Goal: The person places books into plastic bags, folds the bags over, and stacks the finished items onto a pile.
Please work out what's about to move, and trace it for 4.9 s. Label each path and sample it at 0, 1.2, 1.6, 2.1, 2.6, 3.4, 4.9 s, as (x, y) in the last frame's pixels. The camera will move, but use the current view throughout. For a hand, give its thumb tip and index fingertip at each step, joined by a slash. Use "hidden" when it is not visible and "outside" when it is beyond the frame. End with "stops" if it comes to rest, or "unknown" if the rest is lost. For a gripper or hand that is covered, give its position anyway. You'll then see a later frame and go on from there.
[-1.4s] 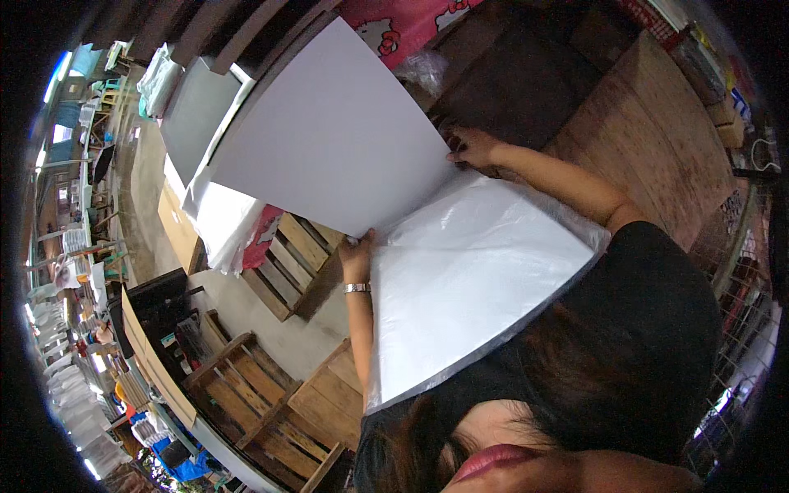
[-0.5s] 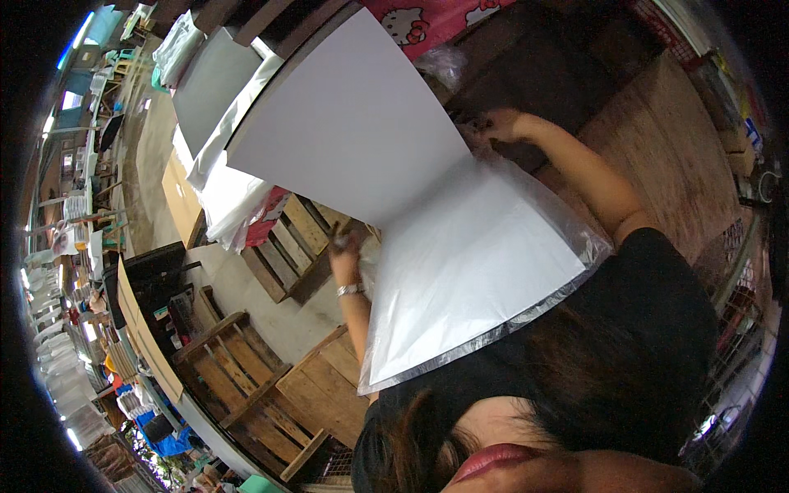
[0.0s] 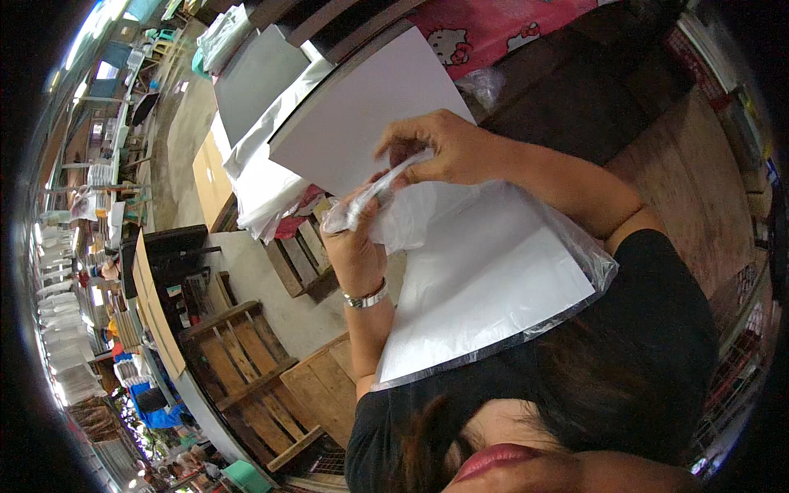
bunch of clear plastic bags: (382, 210) (393, 201) (385, 199) (396, 240) (399, 249) (342, 240) (365, 245)
left hand: (373, 203)/(359, 183) (395, 189)/(370, 170) (382, 199)/(359, 214) (322, 244)/(336, 240) (338, 272)/(339, 245) (266, 239)/(274, 208) (381, 247)/(357, 197)
right hand: (397, 184)/(380, 158) (371, 157)/(382, 152) (393, 180)/(400, 184) (456, 214)/(457, 222) (473, 204)/(470, 203) (450, 85)/(425, 67) (405, 239)/(358, 201)

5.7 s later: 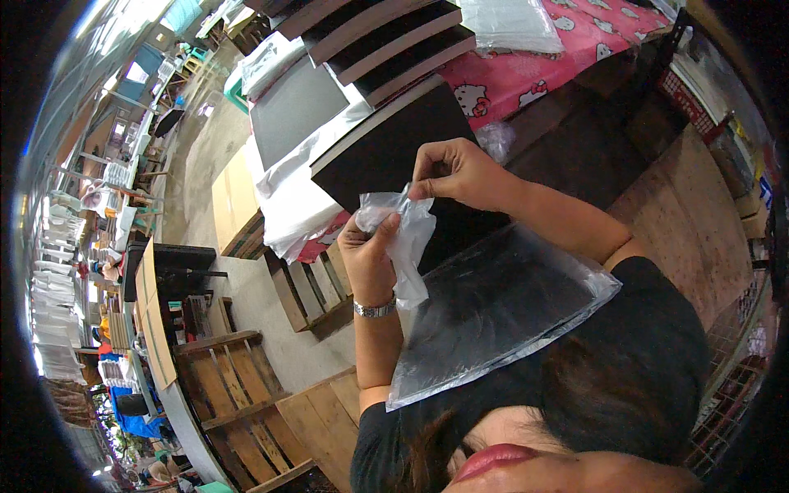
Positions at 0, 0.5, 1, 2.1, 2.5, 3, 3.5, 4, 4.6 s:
black and white board: (394, 145) (394, 145) (394, 145) (435, 176) (442, 202) (488, 309) (497, 297) stops
bunch of clear plastic bags: (401, 234) (407, 243) (466, 232) (415, 227) (408, 256) (406, 272) (415, 211) (425, 206) (462, 242)
left hand: (394, 222)/(385, 209) (379, 222)/(382, 218) (430, 322)/(427, 314) (330, 204)/(307, 178) (329, 278)/(321, 265) (404, 277)/(404, 272) (400, 248)/(371, 200) (393, 228)/(388, 214) (417, 308)/(418, 278)
right hand: (415, 192)/(420, 188) (431, 235)/(429, 237) (506, 127)/(493, 141) (468, 114)/(445, 79) (507, 169)/(490, 154) (520, 207)/(518, 202) (421, 216)/(398, 187) (422, 204)/(422, 206) (486, 170)/(476, 180)

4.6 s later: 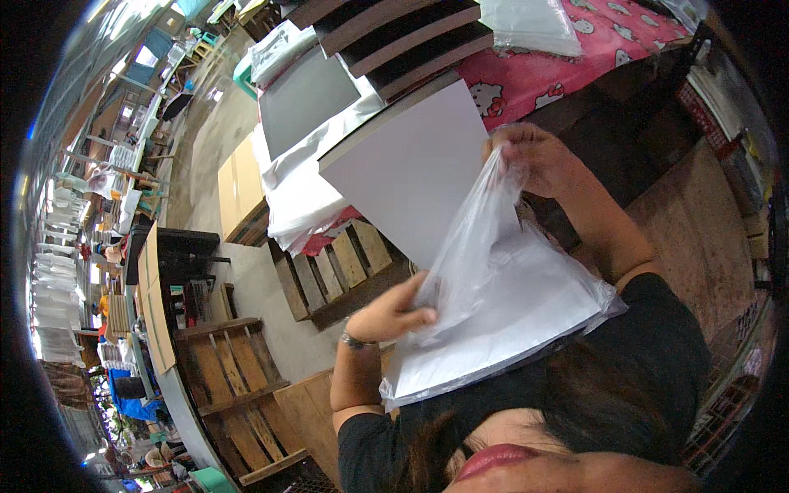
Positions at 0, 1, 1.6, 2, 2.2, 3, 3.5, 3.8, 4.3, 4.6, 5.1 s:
black and white board: (413, 166) (413, 166) (454, 217) (484, 272) (500, 316) stops
bunch of clear plastic bags: (475, 253) (455, 210) (451, 217) (483, 274) (487, 302) (487, 302) hidden hidden hidden hidden hidden
bunch of clear plastic bags: hidden hidden hidden hidden hidden (302, 185) (255, 185) (384, 259) (404, 220) (414, 222) (408, 206)
left hand: (421, 309)/(423, 278) (310, 250)/(318, 213) (336, 251)/(343, 251) (422, 279)/(426, 279) (371, 260)/(370, 256) (285, 174)/(287, 175) (166, 248)/(162, 244) (425, 380)/(371, 343) (336, 191)/(339, 185) (371, 183)/(380, 179) (334, 167)/(364, 175)
right hand: (499, 175)/(488, 183) (504, 140)/(483, 112) (518, 158)/(500, 139) (528, 222)/(519, 216) (519, 210)/(511, 200) (519, 156)/(512, 154) (421, 208)/(401, 114) (428, 391)/(345, 344) (431, 174)/(421, 165) (403, 188)/(393, 176) (398, 159)/(418, 146)

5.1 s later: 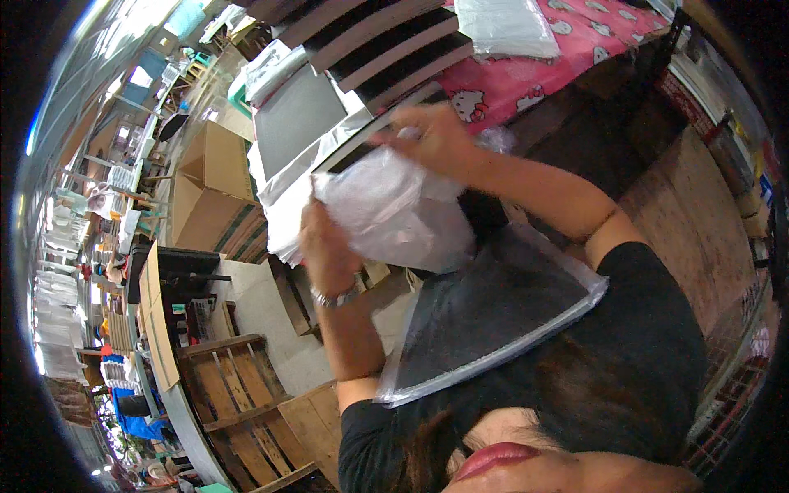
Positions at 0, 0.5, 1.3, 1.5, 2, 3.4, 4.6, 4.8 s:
black and white board: (370, 142) (370, 142) (370, 142) (370, 142) (370, 142) (370, 142) (442, 254) (436, 259)
bunch of clear plastic bags: (394, 210) (407, 224) (397, 218) (399, 214) (409, 222) (420, 243) (365, 340) (348, 340)
left hand: (323, 176)/(352, 182) (386, 201)/(384, 188) (371, 202)/(363, 206) (364, 197)/(351, 196) (388, 196)/(381, 195) (339, 276)/(345, 251) (370, 297)/(367, 285) (331, 288)/(322, 277)
right hand: (382, 165)/(401, 152) (406, 181)/(404, 174) (393, 175)/(395, 173) (389, 164)/(393, 162) (393, 160)/(394, 157) (495, 130)/(468, 112) (514, 218)/(504, 209) (503, 232)/(487, 235)

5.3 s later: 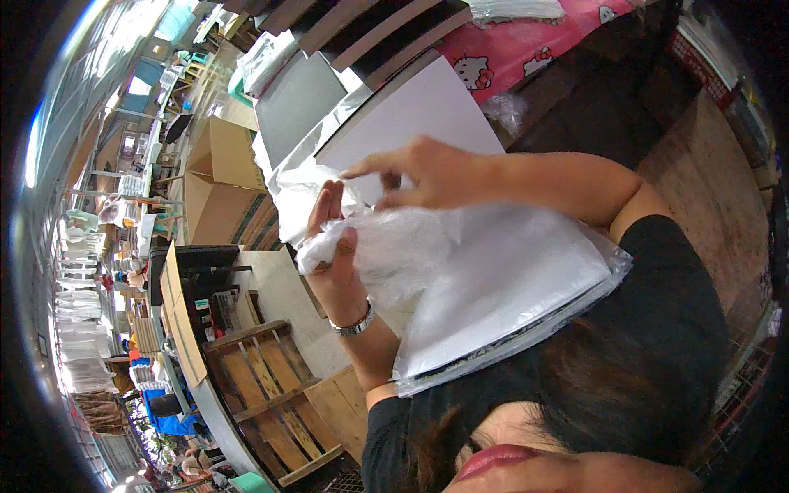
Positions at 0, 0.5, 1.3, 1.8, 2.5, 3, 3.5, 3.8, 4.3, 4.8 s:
black and white board: (413, 117) (413, 117) (413, 117) (413, 117) (413, 117) (439, 182) (482, 254) (482, 259) (514, 280) (514, 280)
bunch of clear plastic bags: (382, 253) (419, 237) (418, 285) (462, 223) (386, 226) (383, 256) (419, 259) (386, 268) (393, 227) (409, 211)
left hand: (357, 231)/(329, 195) (380, 213)/(362, 220) (348, 324)/(362, 294) (411, 307)/(411, 289) (317, 209)/(313, 191) (333, 247)/(330, 241) (432, 262)/(433, 257) (372, 270)/(363, 252) (371, 223)/(353, 179) (382, 201)/(372, 172)
right hand: (386, 206)/(355, 169) (388, 185)/(394, 176) (505, 211)/(492, 214) (489, 109)/(467, 101) (461, 97)/(436, 72) (499, 129)/(476, 105) (531, 189)/(525, 185) (520, 226)/(510, 227) (396, 198)/(367, 159) (390, 194)/(374, 149)

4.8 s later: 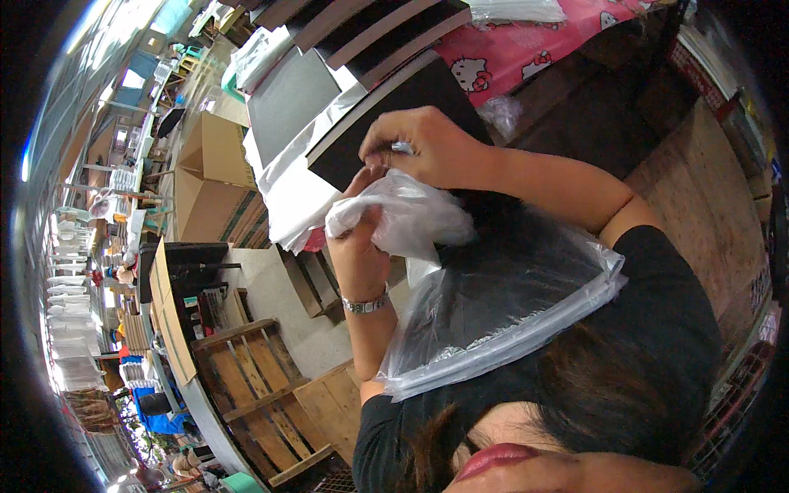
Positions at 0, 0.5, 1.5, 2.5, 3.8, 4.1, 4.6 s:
black and white board: (401, 99) (401, 99) (401, 99) (401, 99) (428, 155) (447, 202) (438, 217)
bunch of clear plastic bags: (401, 216) (397, 219) (412, 221) (401, 283) (393, 233) (389, 293) (405, 298)
left hand: (373, 205)/(363, 174) (375, 192)/(364, 175) (386, 194)/(353, 168) (356, 316)/(369, 285) (333, 205)/(310, 180) (346, 249)/(346, 248) (393, 264)/(398, 263)
right hand: (381, 198)/(365, 151) (390, 186)/(388, 174) (380, 167)/(381, 164) (474, 171)/(460, 166) (474, 100)/(448, 72) (521, 146)/(496, 133) (509, 181)/(498, 178)

